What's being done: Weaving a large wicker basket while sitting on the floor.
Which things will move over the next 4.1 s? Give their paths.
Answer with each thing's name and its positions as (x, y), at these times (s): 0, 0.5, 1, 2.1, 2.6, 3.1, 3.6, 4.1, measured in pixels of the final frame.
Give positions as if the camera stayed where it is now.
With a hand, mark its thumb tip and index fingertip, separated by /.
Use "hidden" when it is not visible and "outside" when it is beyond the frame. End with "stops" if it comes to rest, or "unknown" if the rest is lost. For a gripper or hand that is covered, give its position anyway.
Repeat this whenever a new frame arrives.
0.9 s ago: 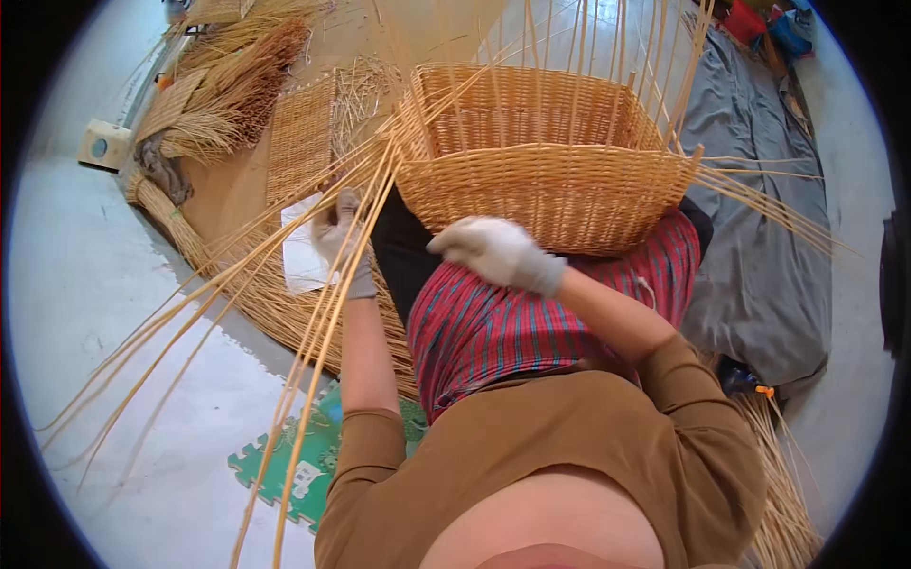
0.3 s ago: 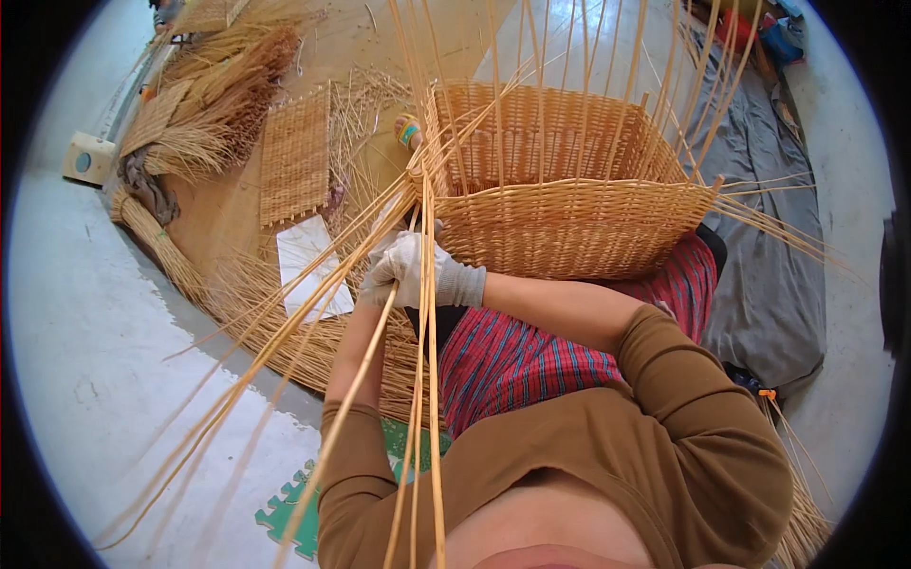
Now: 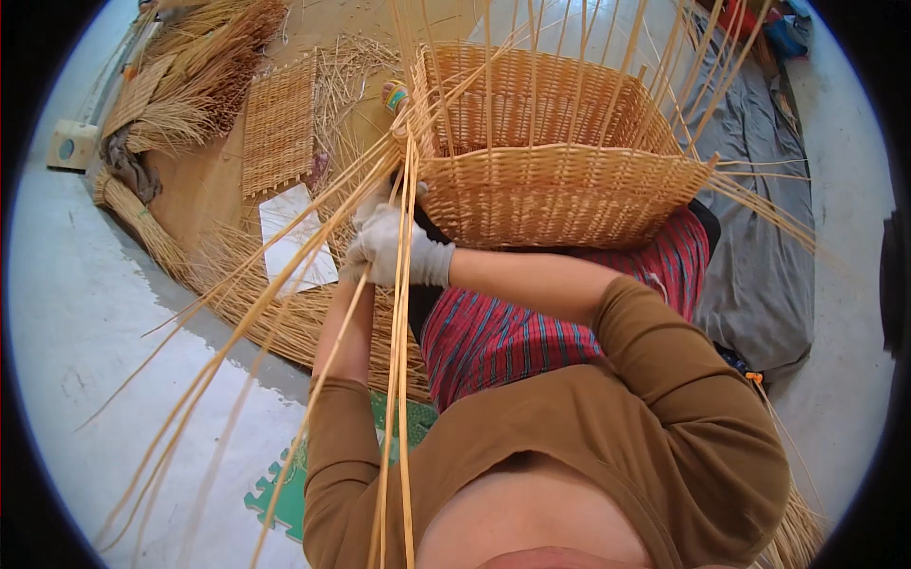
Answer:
large wicker basket: (558, 151) (554, 153) (540, 152) (543, 144) (545, 158) (543, 146) (539, 139) (537, 139)
long wicker weaving strand: (336, 341) (506, 215) (623, 135) (611, 159) (659, 157) stops
left hand: (399, 192)/(390, 166) (333, 187)/(341, 160) (435, 174)/(409, 157) (431, 160)/(416, 149) (441, 207)/(400, 190) (468, 215)/(456, 175) (469, 199)/(453, 161) (468, 203)/(448, 165)
right hand: (366, 274)/(370, 265) (529, 226)/(513, 242) (555, 140)/(552, 136) (436, 142)/(443, 135) (559, 227)/(551, 216) (664, 182)/(669, 171) (646, 178)/(668, 159) (646, 180)/(675, 166)

